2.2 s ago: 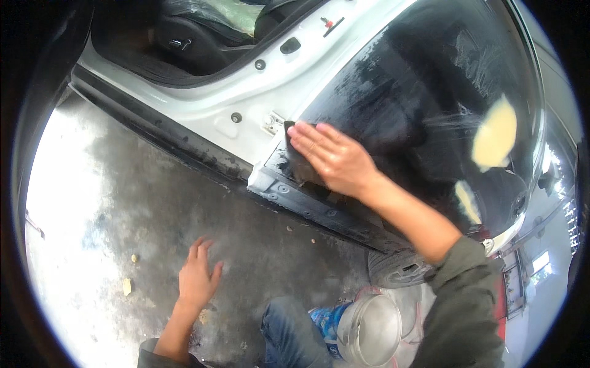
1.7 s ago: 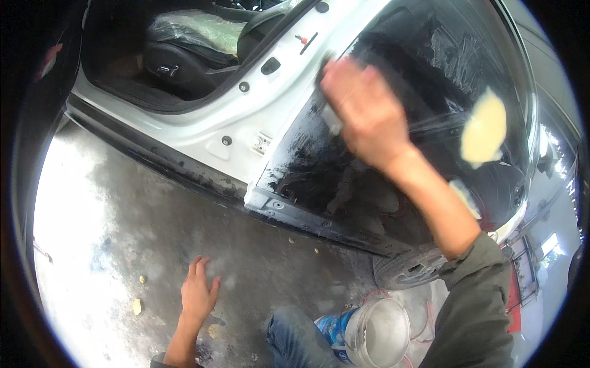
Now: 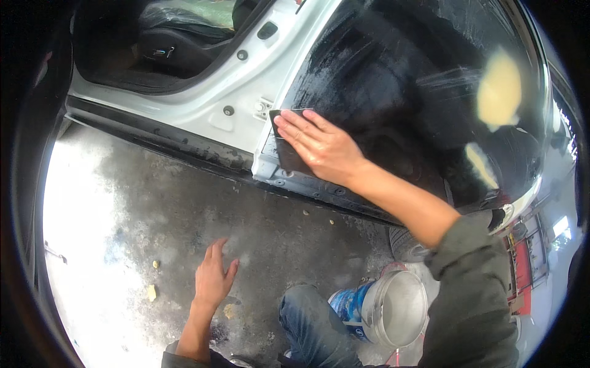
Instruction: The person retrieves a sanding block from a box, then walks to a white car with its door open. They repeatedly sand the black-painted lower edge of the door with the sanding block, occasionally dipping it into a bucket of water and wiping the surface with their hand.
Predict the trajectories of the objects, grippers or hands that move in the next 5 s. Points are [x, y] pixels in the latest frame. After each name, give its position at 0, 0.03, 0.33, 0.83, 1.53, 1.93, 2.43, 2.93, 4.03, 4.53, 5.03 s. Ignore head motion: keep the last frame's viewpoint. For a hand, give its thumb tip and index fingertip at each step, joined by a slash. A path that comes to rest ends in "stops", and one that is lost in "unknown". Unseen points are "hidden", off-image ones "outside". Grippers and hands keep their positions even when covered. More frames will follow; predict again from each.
dark sandpaper sheet with yellow backing: [293, 147] [298, 133] [309, 137] [326, 132] [348, 162] [349, 159] [375, 82] [301, 224] [297, 270] [397, 286] hidden
left hand: [229, 264]/[217, 242] [225, 265]/[213, 244] [231, 263]/[218, 242] [224, 259]/[211, 242] [232, 251]/[225, 239] [237, 253]/[229, 241] [228, 255]/[218, 243] [248, 254]/[239, 239] [285, 271]/[282, 279] [268, 268]/[270, 263] [261, 274]/[262, 271]
right hand: [310, 125]/[286, 105] [310, 123]/[283, 106] [332, 109]/[303, 86] [338, 124]/[313, 106] [358, 166]/[342, 147] [358, 160]/[343, 141] [382, 89]/[372, 66] [304, 223]/[295, 222] [290, 269]/[282, 260] [397, 285]/[392, 279] [354, 308]/[350, 309]

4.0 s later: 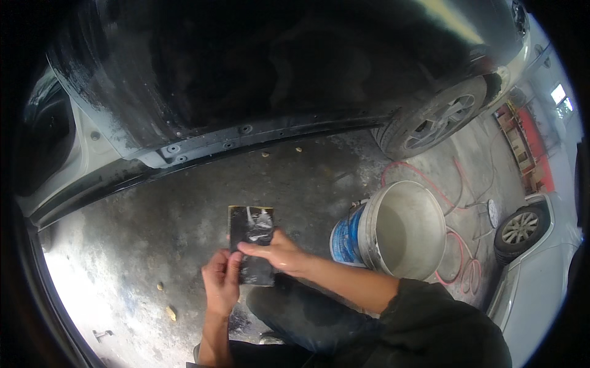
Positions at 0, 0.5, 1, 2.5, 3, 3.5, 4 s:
dark sandpaper sheet with yellow backing: [252, 244] [400, 208] hidden [253, 185] [196, 221] [166, 179] [167, 83]
left hand: [236, 252]/[239, 262] [225, 251]/[227, 244] [227, 258]/[227, 254] [218, 245]/[205, 230] [188, 240]/[189, 237] [214, 246]/[206, 236] [213, 249]/[199, 236]
right hand: [240, 249]/[233, 238] [399, 208]/[391, 199] [371, 233]/[367, 236] [274, 188]/[260, 172] [222, 231]/[205, 208] [171, 193]/[170, 175] [185, 76]/[144, 47]

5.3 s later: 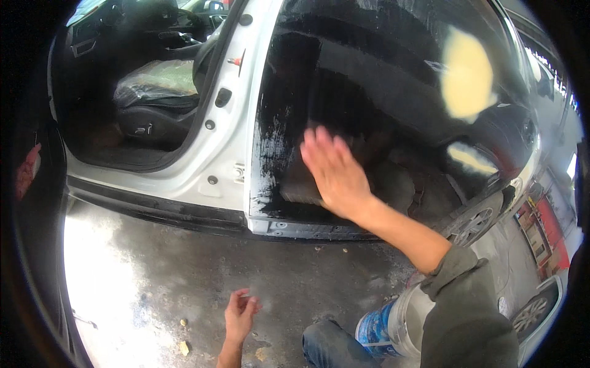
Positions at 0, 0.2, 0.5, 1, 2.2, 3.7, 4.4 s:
dark sandpaper sheet with yellow backing: [306, 173] [305, 139] [299, 188] [277, 168] [274, 222] [270, 228] [274, 222]
left hand: [251, 300]/[246, 292] [234, 300]/[229, 293] [251, 298]/[247, 292] [249, 302]/[240, 294] [254, 310]/[249, 301] [242, 305]/[239, 299] [236, 306]/[232, 300]
right hand: [320, 175]/[306, 145] [323, 139]/[298, 101] [307, 184]/[282, 166] [292, 169]/[255, 142] [282, 216]/[258, 202] [282, 222]/[256, 212] [282, 216]/[261, 196]

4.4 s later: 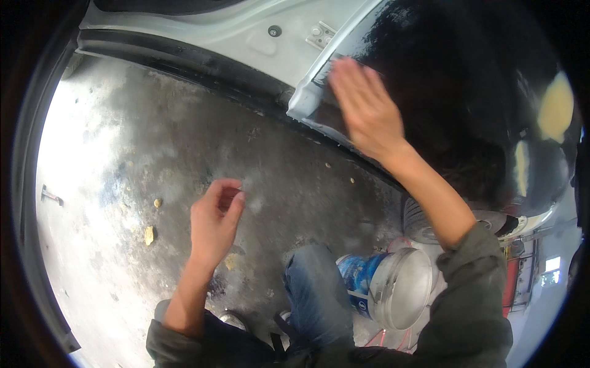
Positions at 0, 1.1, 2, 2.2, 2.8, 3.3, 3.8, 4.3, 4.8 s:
dark sandpaper sheet with yellow backing: [336, 107] [345, 114] [359, 90] [322, 109] [344, 103] [338, 105] [334, 123] [328, 121] [340, 125]
left hand: [241, 195]/[237, 185] [235, 190]/[232, 179] [239, 189]/[237, 178] [254, 189]/[250, 177] [245, 183]/[242, 172] [250, 202]/[246, 187] [242, 198]/[236, 183] [265, 203]/[261, 191] [244, 205]/[238, 192]
right hand: [348, 105]/[336, 71] [358, 113]/[337, 80] [375, 87]/[344, 60] [333, 107]/[309, 84] [357, 102]/[329, 75] [347, 107]/[328, 76] [344, 120]/[327, 92] [341, 114]/[322, 85] [353, 122]/[339, 93]

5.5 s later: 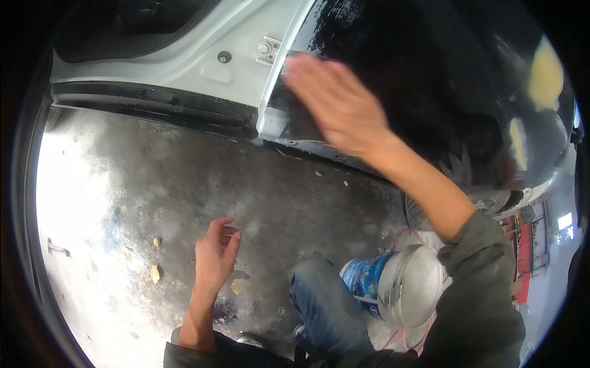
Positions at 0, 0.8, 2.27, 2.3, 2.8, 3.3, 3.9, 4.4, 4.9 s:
dark sandpaper sheet with yellow backing: [306, 109] [362, 94] [349, 48] [350, 45] outside [334, 68] [365, 41] [426, 17] [416, 83]
left hand: [237, 235]/[231, 221] [238, 231]/[233, 218] [243, 230]/[237, 219] [245, 231]/[240, 221] [237, 228]/[231, 216] [237, 223]/[233, 212] [223, 225]/[219, 215] [215, 228]/[210, 218] [236, 226]/[231, 214]
right hand: [327, 103]/[292, 71] [380, 94]/[352, 60] [369, 45]/[334, 8] [370, 40]/[331, 5] outside [352, 48]/[319, 18] [379, 21]/outside [440, 14]/outside [423, 81]/[415, 45]

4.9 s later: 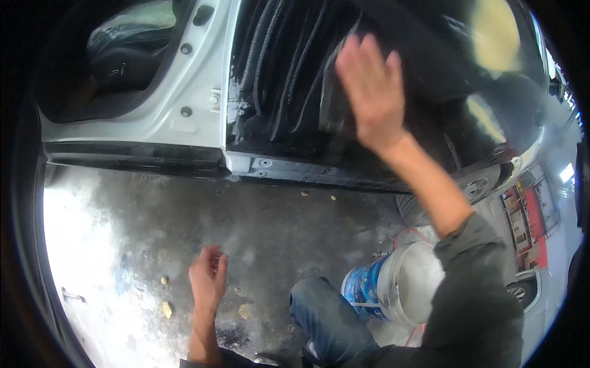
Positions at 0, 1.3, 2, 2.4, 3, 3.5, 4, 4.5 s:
dark sandpaper sheet with yellow backing: [345, 94] [367, 273] [402, 284] [407, 267] [356, 214] [310, 208] [337, 227] [351, 232]
left hand: [223, 258]/[218, 248] outside outside [309, 81]/[287, 28] [322, 229]/[302, 198] [306, 229]/[302, 224] [318, 239]/[318, 240] [320, 262]/[337, 251]
right hand: [354, 89]/[334, 58] [349, 281]/[346, 281] [383, 277]/[374, 279] [413, 255]/[403, 256] [364, 222]/[358, 212] [359, 243]/[337, 225] [340, 229]/[328, 230] [355, 220]/[334, 219]

